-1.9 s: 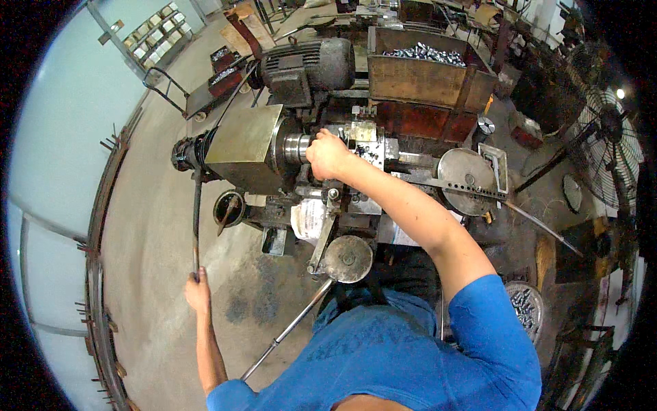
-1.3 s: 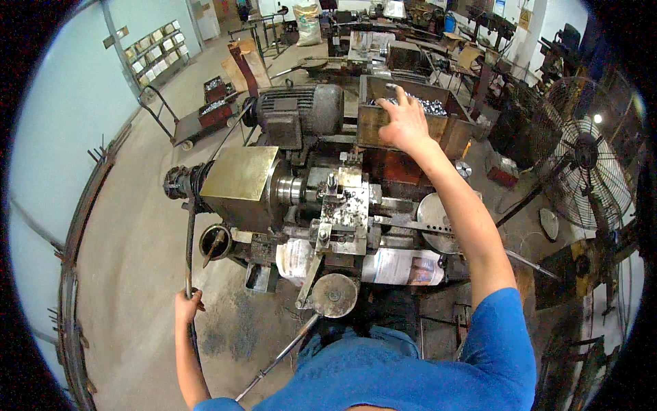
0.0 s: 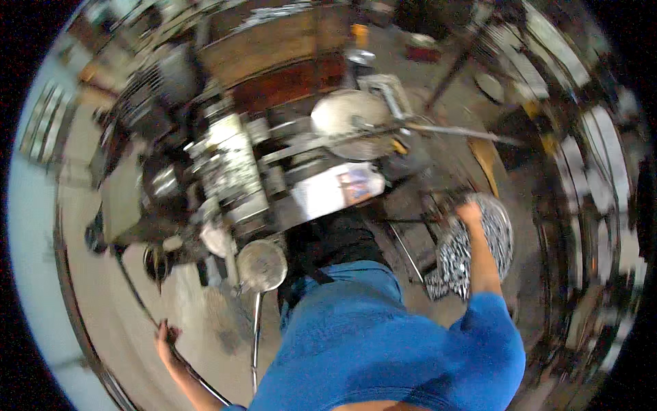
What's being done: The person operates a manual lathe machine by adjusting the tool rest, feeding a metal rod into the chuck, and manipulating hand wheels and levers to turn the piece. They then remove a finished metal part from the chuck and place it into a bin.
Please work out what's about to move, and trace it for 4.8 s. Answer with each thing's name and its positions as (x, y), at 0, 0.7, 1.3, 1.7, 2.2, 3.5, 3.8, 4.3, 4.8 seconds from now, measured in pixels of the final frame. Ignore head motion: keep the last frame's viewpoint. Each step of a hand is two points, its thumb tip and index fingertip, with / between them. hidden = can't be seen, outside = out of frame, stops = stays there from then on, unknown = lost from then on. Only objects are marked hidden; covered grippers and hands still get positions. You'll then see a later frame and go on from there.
long curved clamping lever: (156, 324) (161, 335) (161, 332) (137, 341) (150, 351) stops
carriage feed lever with large disc: (462, 132) (462, 132) (462, 132) (462, 132) (462, 132) (446, 203) (439, 209) (434, 213) (446, 149)
steel tool carriage: (231, 170) (231, 170) (231, 170) (231, 170) (231, 170) (225, 177) (224, 178) stops
small metal part: (377, 186) (186, 173) (185, 168) (186, 167) (191, 175) stops
left hand: (160, 328)/(164, 327) (182, 345)/(173, 347) (182, 350)/(179, 355) (146, 362)/(144, 362) (207, 280)/(202, 281) (269, 337)/(269, 331) stops
right hand: (452, 205)/(456, 207) (203, 189)/(196, 180) (179, 187)/(181, 173) (181, 185)/(183, 177) (314, 147)/(304, 134) (468, 232)/(473, 228) (459, 246)/(465, 242) (453, 254)/(460, 242) (474, 161)/(482, 147)

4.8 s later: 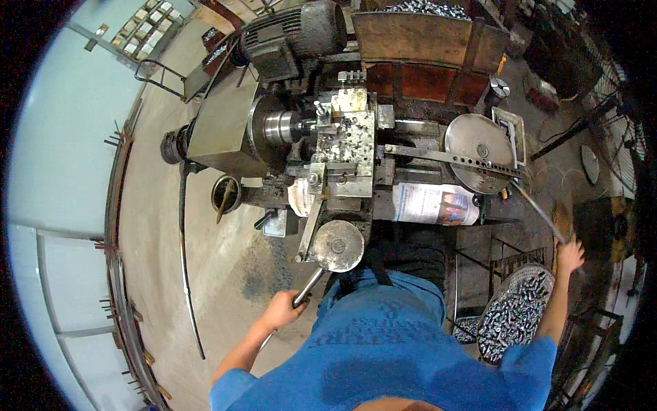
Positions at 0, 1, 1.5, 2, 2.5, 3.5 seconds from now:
long curved clamping lever: (184, 262) (184, 262) (187, 244) (197, 253) (204, 255) (188, 240)
carriage feed lever with large disc: (547, 221) (561, 224) stops
small metal part: (307, 126) (307, 126) (315, 119) (303, 120) (333, 64) hidden
left hand: (306, 305)/(306, 298) (278, 219)/(270, 223) (193, 230)/(190, 224) (196, 256)/(200, 269) (213, 258)/(213, 261) (201, 254)/(205, 254)
right hand: (563, 246)/(576, 236) (501, 237)/(504, 221) (321, 143)/(313, 129) (307, 142)/(308, 134) (328, 83)/(338, 76) (520, 292)/(524, 289)

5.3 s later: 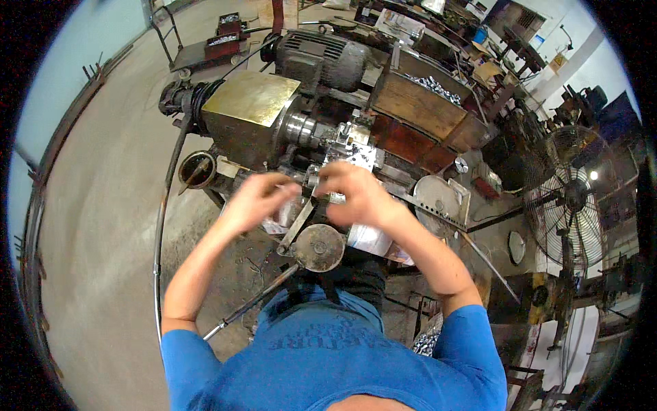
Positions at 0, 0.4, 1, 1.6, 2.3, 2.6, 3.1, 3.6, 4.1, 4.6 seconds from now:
long curved clamping lever: (159, 231) (159, 231) (136, 223) (131, 215) stops
straight cross-slide lever with small disc: (249, 305) (249, 305) (249, 305) (249, 305) (249, 305) (239, 310) (235, 311) (232, 309) (248, 303) (248, 303)
carriage feed lever with large disc: (493, 267) (493, 267) (493, 267) (493, 267) (483, 276) (458, 299) (442, 303) (442, 297) (492, 262) (498, 265)
steel tool carriage: (351, 156) (351, 156) (351, 156) (351, 156) (333, 174) (334, 168) (334, 168) (336, 166) (337, 172) (354, 163)
short black switch handle: hidden hidden hidden (200, 213) (231, 209) (231, 209) (231, 209) (231, 209) (231, 209) (223, 212)
small metal part: (322, 185) (318, 135) (319, 130) (318, 138) stops
left hand: (297, 191)/(297, 197) (146, 229)/(142, 215) (133, 238)/(131, 236) (204, 216)/(198, 209) (228, 273)/(226, 265) (247, 318)/(244, 313) (237, 316)/(241, 314) (232, 314)/(237, 311) (253, 281)/(253, 281) (228, 217)/(218, 218)
right hand: (334, 214)/(323, 195) (321, 148)/(322, 141) (316, 126)/(327, 127) (403, 177)/(401, 164) (484, 285)/(492, 286) (458, 326)/(464, 318) (433, 343)/(444, 336) (434, 337)/(444, 332) (490, 271)/(504, 265) (425, 307)/(431, 300)

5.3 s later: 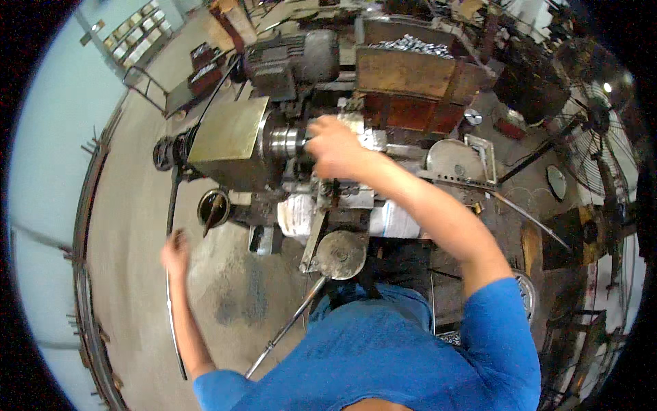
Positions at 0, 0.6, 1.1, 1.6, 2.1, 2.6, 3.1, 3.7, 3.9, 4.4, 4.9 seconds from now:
long curved clamping lever: (168, 272) (187, 264) (190, 270) (189, 257) (178, 254) (186, 264) (170, 297) (170, 297) (170, 297) (189, 277) (155, 263)
small metal part: (306, 143) (294, 144) (298, 142) (399, 40) hidden hidden hidden hidden hidden hidden hidden
small metal part: hidden hidden hidden hidden hidden hidden (392, 212) (312, 204) (304, 144) (297, 143) (296, 140)
left hand: (184, 240)/(181, 235) (199, 274)/(194, 284) (203, 271)/(203, 273) (203, 266)/(203, 269) (192, 261)/(193, 265) (191, 273)/(187, 272) (315, 211)/(326, 212) (305, 218)/(300, 207) (226, 230)/(220, 215) (205, 291)/(195, 288) (152, 282)/(148, 279)
right hand: (328, 164)/(322, 150) (304, 161)/(305, 157) (308, 161)/(306, 151) (396, 66)/(401, 53) (520, 251)/(524, 245) (491, 290)/(496, 290) (414, 248)/(397, 221) (336, 227)/(322, 212) (318, 164)/(315, 155) (297, 152)/(303, 144) (292, 143)/(300, 138)

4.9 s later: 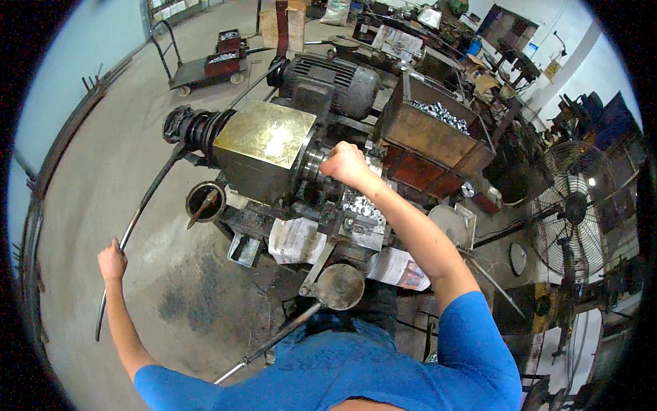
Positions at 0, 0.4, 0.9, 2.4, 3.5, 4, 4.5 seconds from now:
long curved clamping lever: (128, 232) (135, 252) (135, 252) (135, 252) (135, 252) (153, 243) (168, 252)
carriage feed lever with large disc: (498, 287) (498, 287) (497, 281) (481, 301) (505, 286) stops
steel tool carriage: (364, 209) (364, 209) (364, 209) (340, 199) (370, 203) stops
short black switch handle: hidden (213, 244) (234, 244) (252, 244) (231, 250) hidden hidden
small metal part: (327, 164) (332, 173) (332, 173) (332, 173) (332, 173) (320, 166) (375, 142)
left hand: (118, 251)/(115, 247) (212, 246)/(206, 240) (226, 253)/(226, 245) (276, 341)/(272, 335) (232, 254)/(225, 248) (159, 251)/(150, 258) (179, 268)/(176, 268)
right hand: (327, 167)/(334, 164) (419, 222)/(418, 211) (491, 289)/(499, 278) (486, 314)/(495, 310) (433, 239)/(436, 220) (328, 191)/(327, 183) (379, 165)/(388, 158)

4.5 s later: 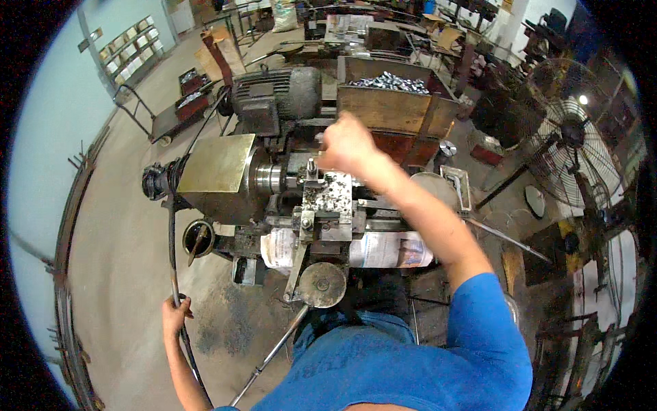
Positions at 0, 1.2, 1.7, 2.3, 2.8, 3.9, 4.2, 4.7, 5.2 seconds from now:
long curved clamping lever: (174, 288) (179, 284) (180, 307) (180, 307) (180, 307) (180, 307) (180, 307) (181, 296) (142, 285)
small metal part: hidden hidden (470, 257) (460, 236) (377, 228) (311, 171) (307, 165) (310, 163) (313, 165)
left hand: (188, 299)/(185, 300) (184, 291)/(182, 291) (311, 276)/(331, 251) (465, 370)/(472, 356) (343, 232)/(366, 246) (233, 233)/(233, 230) (165, 293)/(158, 284) (190, 315)/(178, 308) (142, 295)/(139, 290)
right hand: (327, 159)/(336, 149) (476, 311)/(479, 312) (469, 269)/(470, 257) (455, 268)/(446, 247) (384, 278)/(361, 251) (306, 207)/(300, 195) (302, 187)/(302, 181) (288, 179)/(296, 173) (290, 178)/(295, 172)

